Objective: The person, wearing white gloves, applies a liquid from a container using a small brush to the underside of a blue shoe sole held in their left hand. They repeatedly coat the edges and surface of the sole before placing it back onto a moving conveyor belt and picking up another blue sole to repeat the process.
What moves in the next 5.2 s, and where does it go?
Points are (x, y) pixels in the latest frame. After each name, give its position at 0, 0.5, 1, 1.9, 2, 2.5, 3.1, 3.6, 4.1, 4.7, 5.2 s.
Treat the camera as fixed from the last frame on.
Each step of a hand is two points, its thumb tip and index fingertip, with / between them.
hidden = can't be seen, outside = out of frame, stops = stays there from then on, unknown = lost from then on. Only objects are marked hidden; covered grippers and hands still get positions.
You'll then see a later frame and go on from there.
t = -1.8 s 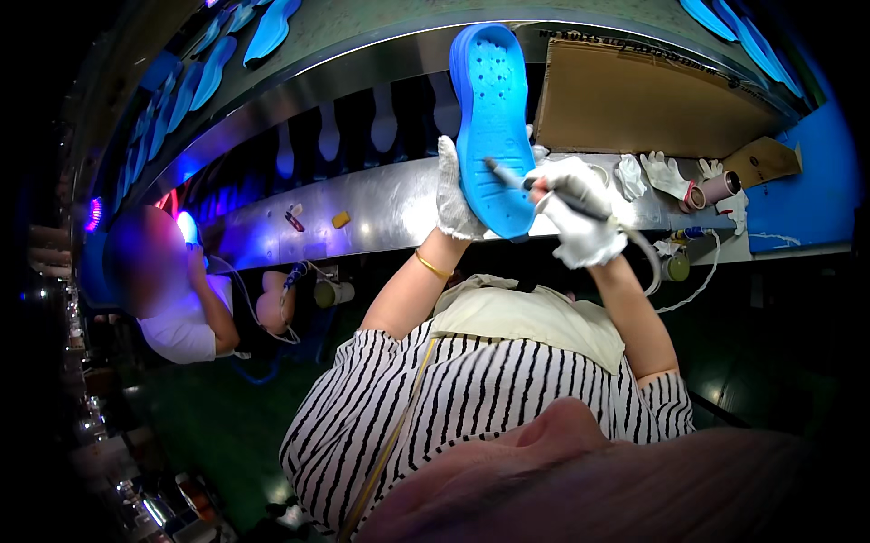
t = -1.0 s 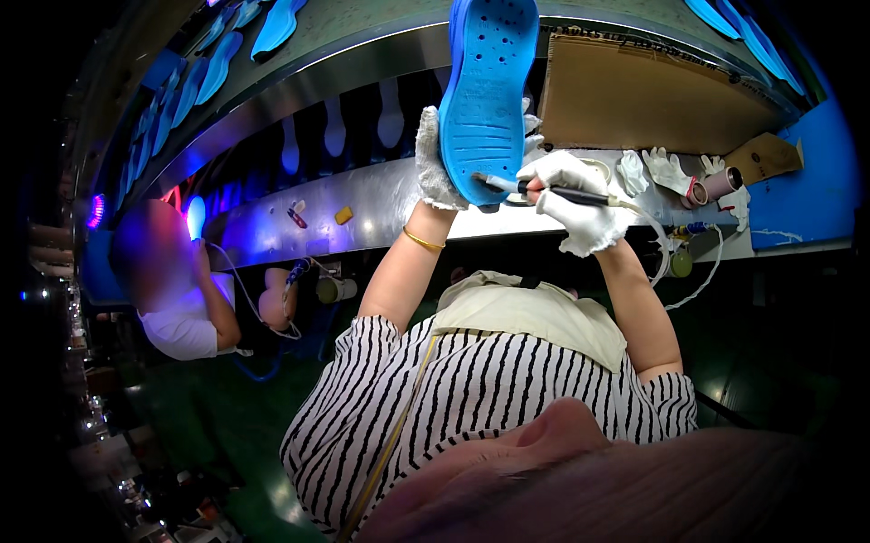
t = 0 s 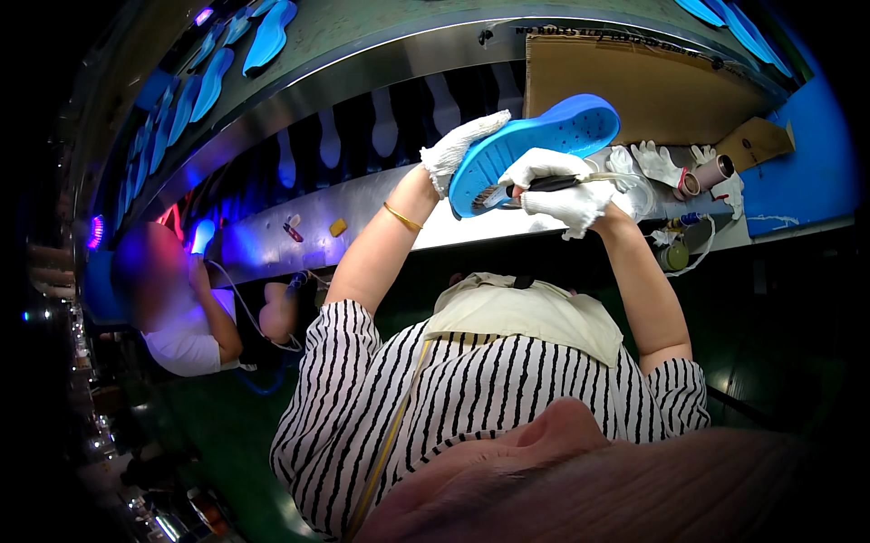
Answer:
blue shoe sole: (530, 144) (528, 165) (525, 159) (511, 152) (520, 155) (516, 159) (526, 191) (520, 168) (512, 150) (454, 68) outside
small black brush with hose: (536, 186) (578, 184) (620, 111) (572, 154) (576, 145) (599, 153) (590, 94) (610, 129) (586, 155) (587, 183) (603, 169)
left hand: (500, 112)/(522, 138) (507, 119)/(529, 150) (477, 132)/(544, 147) (464, 140)/(518, 143) (471, 145)/(523, 148) (466, 160)/(520, 159) (487, 176)/(544, 180) (466, 167)/(530, 165) (469, 150)/(514, 151) (382, 60)/(460, 49) (357, 18)/(354, 2)
right hand: (527, 202)/(523, 194) (571, 199)/(564, 191) (601, 114)/(604, 105) (555, 156)/(559, 147) (553, 145)/(559, 136) (586, 149)/(590, 137) (596, 105)/(597, 93) (599, 126)/(604, 116) (575, 165)/(574, 158) (575, 194)/(571, 189) (591, 175)/(600, 164)

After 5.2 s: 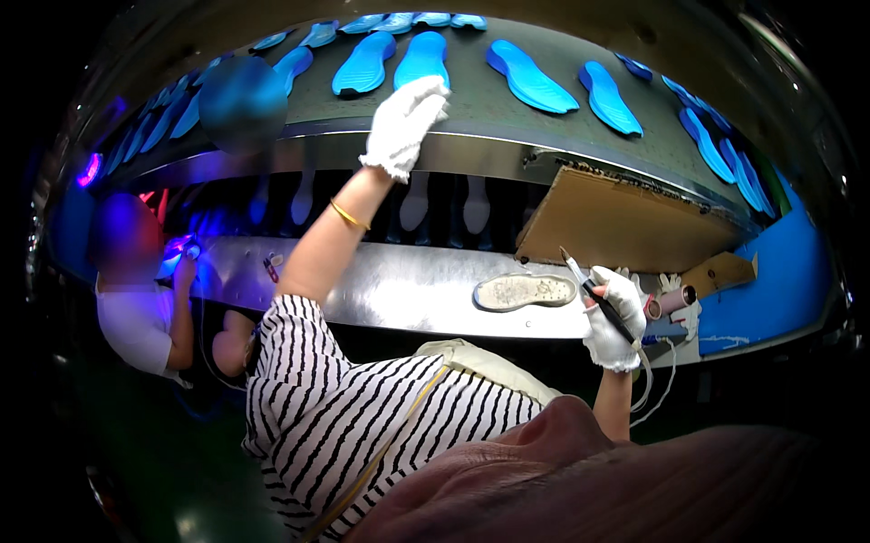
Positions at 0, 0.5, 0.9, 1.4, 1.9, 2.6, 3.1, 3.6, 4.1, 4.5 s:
blue shoe sole: (423, 62) (438, 79) stops
blue shoe sole: (363, 65) (349, 86) (394, 287) (485, 291) (490, 293) (486, 298) (464, 247) (475, 231) (514, 256) (502, 265)
small black brush with hose: (597, 296) (571, 288) (559, 279) (534, 249) (521, 295) (531, 329) (514, 335) (534, 315) (524, 322) (530, 319)
left hand: (435, 100)/(437, 82) (338, 90)/(331, 80) (336, 163)/(380, 183) (430, 240)/(490, 230) (445, 236)/(497, 241) (452, 263)/(494, 272) (406, 242)/(503, 232) (415, 233)/(508, 216) (512, 226)/(523, 241) (519, 227)/(517, 242)
right hand: (585, 299)/(596, 292) (562, 289)/(568, 279) (549, 279)/(555, 268) (521, 252)/(528, 237) (510, 296)/(517, 280) (515, 335)/(520, 325) (502, 332)/(508, 328) (518, 321)/(526, 309) (509, 329)/(509, 320) (520, 326)/(520, 318)

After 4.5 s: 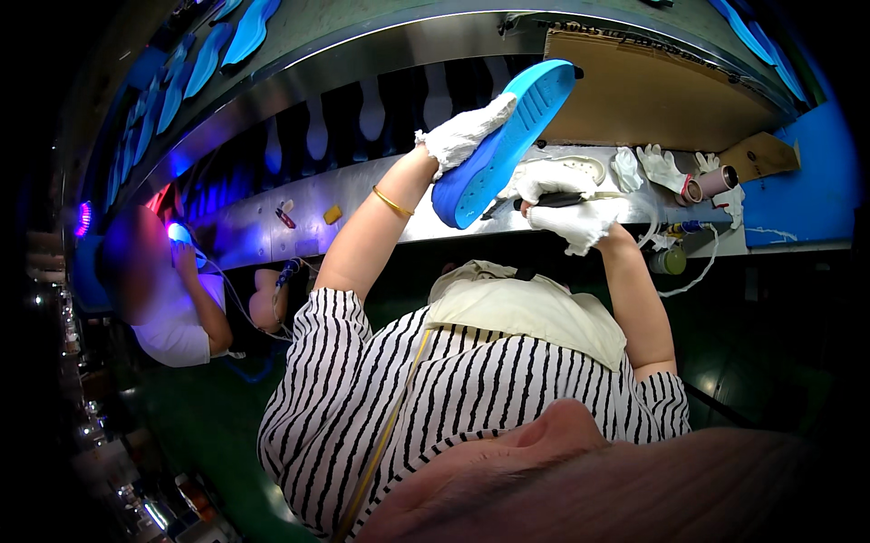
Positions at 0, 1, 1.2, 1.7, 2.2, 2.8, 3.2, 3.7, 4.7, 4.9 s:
blue shoe sole: (503, 147) (521, 185) (517, 177) (495, 154) (508, 140) (500, 90) (502, 82) (532, 89) (542, 96) (530, 101)
small black brush with hose: (544, 202) (568, 150) (574, 170) (548, 219) (585, 182) (539, 210) (562, 188) (561, 191) (571, 193) (561, 210)
left hand: (512, 100)/(519, 121) (485, 144)/(534, 149) (470, 133)/(530, 138) (448, 115)/(511, 117) (439, 123)/(533, 121) (438, 109)/(517, 89) (436, 94)/(522, 79) (466, 69)/(541, 80) (486, 83)/(558, 100) (478, 93)/(554, 104)
right hand: (533, 212)/(531, 202) (550, 156)/(558, 140) (549, 173)/(558, 154) (534, 213)/(533, 199) (568, 180)/(570, 172) (530, 206)/(534, 197) (547, 195)/(549, 184) (547, 200)/(552, 192) (551, 200)/(551, 188) (550, 207)/(549, 199)

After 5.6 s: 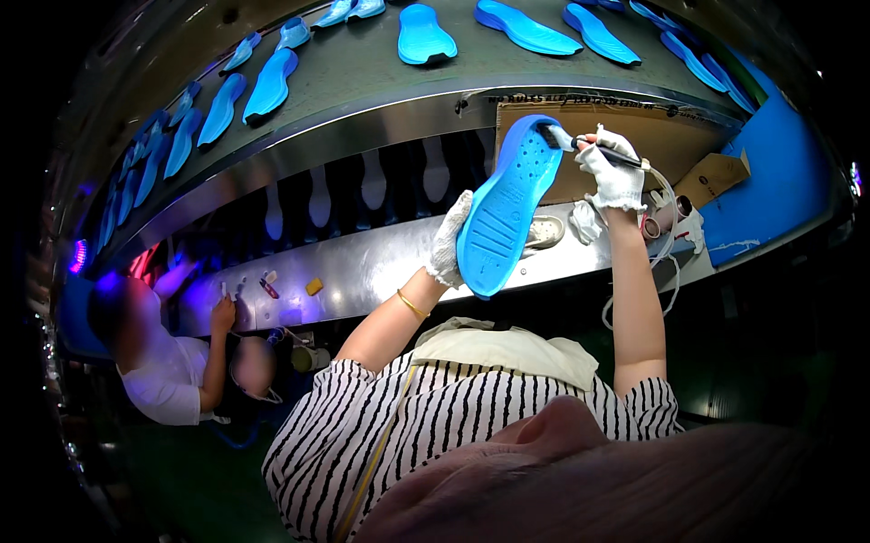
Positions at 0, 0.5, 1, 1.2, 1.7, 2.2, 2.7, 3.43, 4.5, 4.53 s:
blue shoe sole: (508, 206) (487, 186) (356, 53) stops
blue shoe sole: (269, 86) (269, 86) (269, 86) (269, 86) (269, 86) (269, 86) (269, 86) (269, 86) (298, 76) (297, 75)
small black brush with hose: (593, 149) (546, 194) (563, 214) (592, 233) (582, 224) (589, 234) (557, 233) (506, 237) (518, 237) (518, 237)
left hand: (461, 190)/(515, 199) (437, 182)/(484, 186) (351, 101)/(369, 74) (395, 113)/(392, 94) (292, 96)/(292, 106) (277, 104)/(276, 110) (269, 113)/(266, 113) (283, 103)/(281, 121) (308, 104)/(299, 111) (310, 102)/(299, 107)
right hand: (575, 155)/(578, 145) (538, 207)/(535, 196) (558, 225)/(564, 215) (570, 236)/(577, 225) (576, 230)/(580, 218) (588, 256)/(588, 248) (547, 236)/(545, 232) (507, 231)/(505, 237) (541, 291)/(547, 291) (542, 290)/(549, 290)

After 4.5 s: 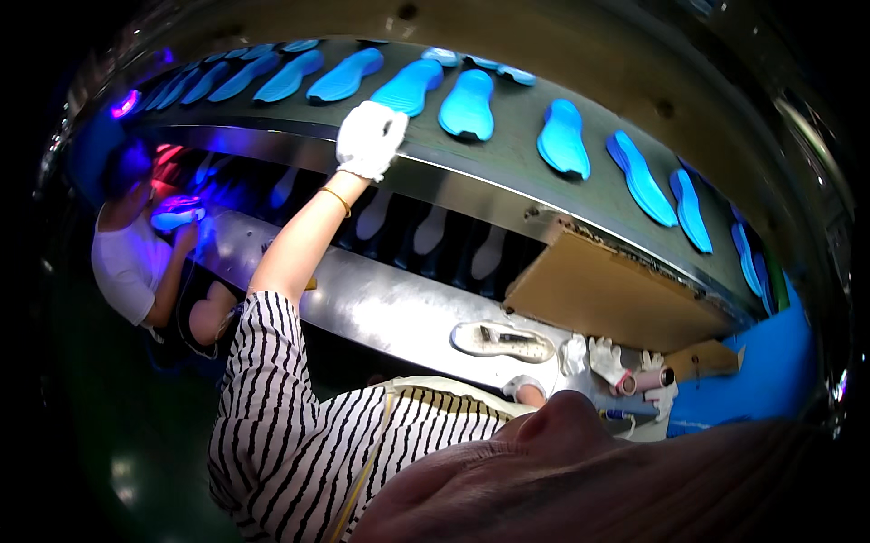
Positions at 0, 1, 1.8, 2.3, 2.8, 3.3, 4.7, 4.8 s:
blue shoe sole: (406, 88) (363, 80) (379, 88) (387, 88) (352, 116) (405, 296) (482, 319) (476, 319)
blue shoe sole: (345, 75) (317, 73) (356, 84) stops
small black brush with hose: (508, 337) (508, 337) (508, 337) (508, 337) (508, 340) (543, 336) (522, 315) (500, 324)
left hand: (404, 124)/(392, 121) (348, 113)/(351, 91) (343, 124)/(361, 111) (364, 124)/(365, 112) (268, 79)/(290, 77) (380, 203)/(436, 221) (455, 248)/(510, 273) (455, 244)/(509, 269)
right hand: (506, 392)/(512, 395) (509, 394)/(512, 391) (567, 356)/(553, 357) (554, 326)/(559, 320) (484, 334)/(497, 345) (532, 331)/(537, 329) (507, 318)/(515, 309) (497, 324)/(504, 315)

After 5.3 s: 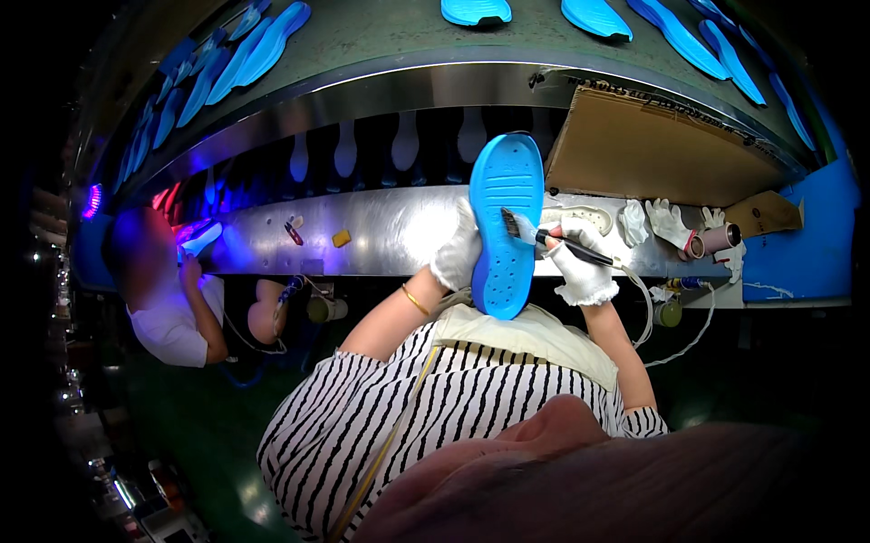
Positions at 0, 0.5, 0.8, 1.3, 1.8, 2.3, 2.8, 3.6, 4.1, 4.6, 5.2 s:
blue shoe sole: (506, 224) (456, 157) (428, 140) (503, 156) (515, 172) (488, 146) (499, 220) (494, 194) (492, 184) (521, 154) (515, 142)
small black brush with hose: (557, 242) (524, 251) (523, 249) (546, 246) (537, 234) (582, 218) (580, 196) (529, 263) (557, 231) (544, 244) (558, 230)
left hand: (448, 191)/(515, 199) (394, 165)/(498, 136) (366, 171)/(474, 116) (447, 153)/(521, 145) (520, 134)/(530, 147) (456, 120)/(505, 132) (467, 179)/(522, 183) (441, 149)/(513, 153) (435, 136)/(511, 141) (461, 156)/(533, 154) (443, 154)/(528, 134)
right hand: (542, 245)/(545, 234) (508, 245)/(516, 237) (513, 245)/(520, 238) (533, 252)/(538, 246) (529, 244)/(534, 237) (571, 228)/(577, 219) (564, 196)/(571, 183) (520, 258)/(521, 248) (539, 233)/(541, 224) (533, 239)/(535, 231) (545, 232)/(549, 224)

